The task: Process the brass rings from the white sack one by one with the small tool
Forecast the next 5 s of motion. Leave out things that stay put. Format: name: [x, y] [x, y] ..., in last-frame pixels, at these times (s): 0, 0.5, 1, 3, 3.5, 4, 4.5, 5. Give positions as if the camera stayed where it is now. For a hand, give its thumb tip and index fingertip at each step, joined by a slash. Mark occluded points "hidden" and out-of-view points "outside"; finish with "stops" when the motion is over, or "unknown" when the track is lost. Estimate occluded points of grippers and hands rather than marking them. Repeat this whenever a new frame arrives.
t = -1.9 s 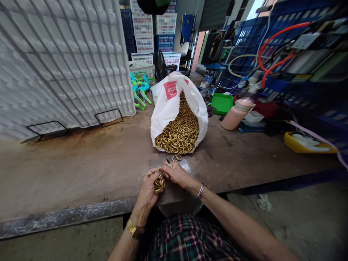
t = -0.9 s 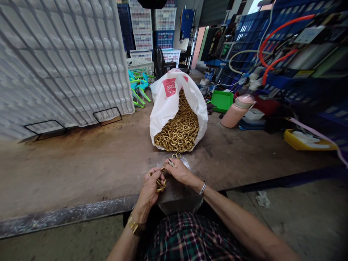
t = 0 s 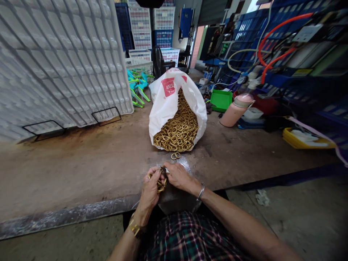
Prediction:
small knife with pale handle: [165, 170] [166, 169] [177, 163] [174, 162] [180, 160] [180, 163] [181, 175] [180, 177]
bunch of brass rings: [162, 183] [162, 185] [165, 191] hidden hidden hidden hidden hidden
brass ring: [178, 155] [178, 155] [178, 155] hidden hidden hidden [171, 178] [172, 181]
left hand: [162, 169]/[161, 172] [162, 171]/[163, 176] [167, 176]/[165, 181] unknown
right hand: [167, 172]/[165, 171] [171, 170]/[168, 169] [173, 163]/[172, 166] [181, 163]/[176, 159] [186, 163]/[178, 157] [178, 162]/[174, 161] [175, 174]/[174, 178] [172, 176]/[173, 181]

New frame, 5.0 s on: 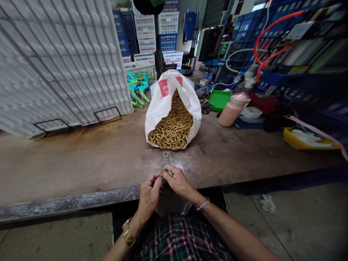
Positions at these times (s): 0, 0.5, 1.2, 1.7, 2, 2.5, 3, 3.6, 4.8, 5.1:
small knife with pale handle: [170, 173] [169, 169] [168, 171] [163, 176] [164, 177] [165, 155] [169, 163] [165, 168] [160, 174] [160, 174]
brass ring: [162, 175] [161, 174] [160, 174] [159, 175] [159, 177] [157, 177] [151, 184] hidden hidden hidden
brass ring: [166, 154] [166, 154] [166, 154] [166, 154] [166, 154] [167, 150] [162, 165] [158, 173] stops
left hand: [161, 177]/[164, 178] [161, 174]/[163, 179] [158, 175]/[160, 179] [158, 176]/[160, 180] [160, 179]/[162, 184] [157, 175]/[157, 174] [154, 169]/[153, 169] [158, 172]/[158, 177] stops
right hand: [162, 171]/[163, 176] [163, 169]/[164, 176] [164, 172]/[161, 173] [165, 179]/[161, 179] [168, 177]/[164, 177] [166, 158]/[167, 153] [163, 163]/[164, 164] [159, 168]/[161, 172] [164, 178]/[159, 175] [163, 176]/[160, 175]

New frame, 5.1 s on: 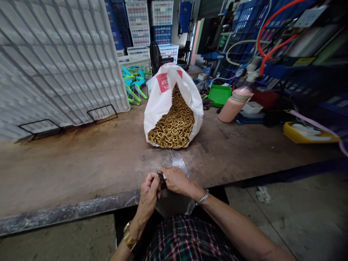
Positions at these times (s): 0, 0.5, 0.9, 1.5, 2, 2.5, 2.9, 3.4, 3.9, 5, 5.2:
small knife with pale handle: [162, 175] [172, 144] [173, 136] [169, 165] [164, 165] [164, 166] [160, 172] [158, 173] [158, 165] [163, 164] [163, 166]
brass ring: [159, 175] [154, 181] [151, 185] hidden hidden hidden hidden hidden hidden hidden hidden
brass ring: hidden hidden hidden [161, 168] [157, 171] [157, 171] [156, 172] stops
left hand: [158, 176]/[159, 182] [156, 176]/[158, 181] [152, 175]/[154, 179] [154, 169]/[152, 167] [157, 169]/[157, 173] [157, 170]/[158, 176] [156, 171]/[156, 176] [156, 171]/[155, 176] [155, 175]/[154, 181] [153, 171]/[154, 175] [155, 171]/[156, 173]
right hand: [166, 178]/[162, 176] [175, 146]/[171, 139] [176, 139]/[174, 135] [163, 165]/[159, 167] [158, 167]/[159, 173] [159, 167]/[159, 174] [162, 173]/[159, 174] [160, 174]/[158, 173] [162, 169]/[159, 168] [156, 165]/[156, 171] [155, 167]/[156, 174]

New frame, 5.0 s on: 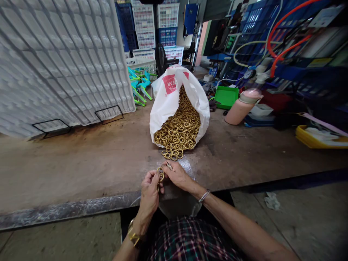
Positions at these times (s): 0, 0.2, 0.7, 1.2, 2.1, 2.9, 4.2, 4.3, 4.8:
small knife with pale handle: [169, 165] [169, 167] [171, 163] [168, 166] [165, 174] [163, 175] [175, 156] [173, 159] [170, 163]
brass ring: hidden hidden hidden hidden hidden hidden [166, 158] [164, 161] [164, 173]
left hand: [160, 172]/[160, 175] [161, 172]/[162, 174] [162, 173]/[162, 173] [161, 174]/[161, 176] [158, 174]/[159, 178] [159, 175]/[160, 179] [159, 171]/[157, 171] [159, 169]/[157, 169] [163, 171]/[163, 170]
right hand: [162, 166]/[162, 172] [161, 168]/[162, 174] [162, 166]/[165, 174] [161, 170]/[162, 175] [167, 176]/[164, 177] [166, 177]/[163, 176] [168, 158]/[168, 160] [166, 161]/[167, 163] [164, 173]/[166, 173]

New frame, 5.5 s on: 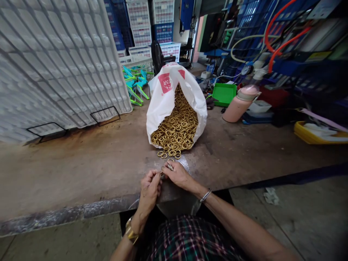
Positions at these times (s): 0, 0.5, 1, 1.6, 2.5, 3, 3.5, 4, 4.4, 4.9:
small knife with pale handle: [170, 166] [169, 166] [165, 177] [159, 156] [168, 171] [167, 168] [167, 168] [163, 175] [162, 176] [172, 162]
bunch of brass rings: hidden [158, 193] [155, 195] [152, 197] hidden hidden hidden hidden hidden [154, 196]
left hand: [161, 172]/[161, 176] [162, 175]/[162, 180] [159, 177]/[160, 182] [153, 179]/[155, 183] [157, 173]/[158, 173] [158, 174]/[158, 177] [159, 175]/[159, 179] [157, 175]/[158, 180] [158, 178]/[159, 183] [157, 178]/[157, 181]
right hand: [164, 169]/[165, 174] [165, 169]/[164, 175] [167, 180]/[163, 178] [162, 158]/[161, 155] [160, 172]/[161, 176] [160, 172]/[161, 174] [161, 171]/[160, 176] [164, 176]/[160, 175] [167, 178]/[163, 175] [171, 164]/[172, 159]

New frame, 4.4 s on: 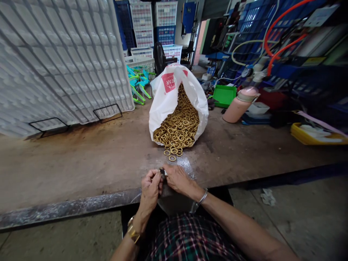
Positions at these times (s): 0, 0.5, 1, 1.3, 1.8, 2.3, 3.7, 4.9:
small knife with pale handle: [164, 172] [173, 159] [173, 162] [170, 162] [169, 166] [170, 165] [168, 163] [165, 153]
brass ring: [172, 158] [169, 162] [165, 166] [163, 174] [162, 172] [161, 172] [160, 174] hidden
left hand: [161, 173]/[161, 178] [160, 173]/[160, 176] [159, 172]/[157, 176] [162, 173]/[163, 171] [162, 172]/[164, 175] [161, 173]/[161, 177] [160, 175]/[159, 180] [155, 172]/[155, 169]
right hand: [169, 174]/[165, 171] [173, 160]/[174, 156] [169, 165]/[167, 166] [163, 169]/[163, 172] [162, 168]/[165, 175] [163, 167]/[165, 177] [170, 168]/[166, 166] [170, 154]/[168, 151]

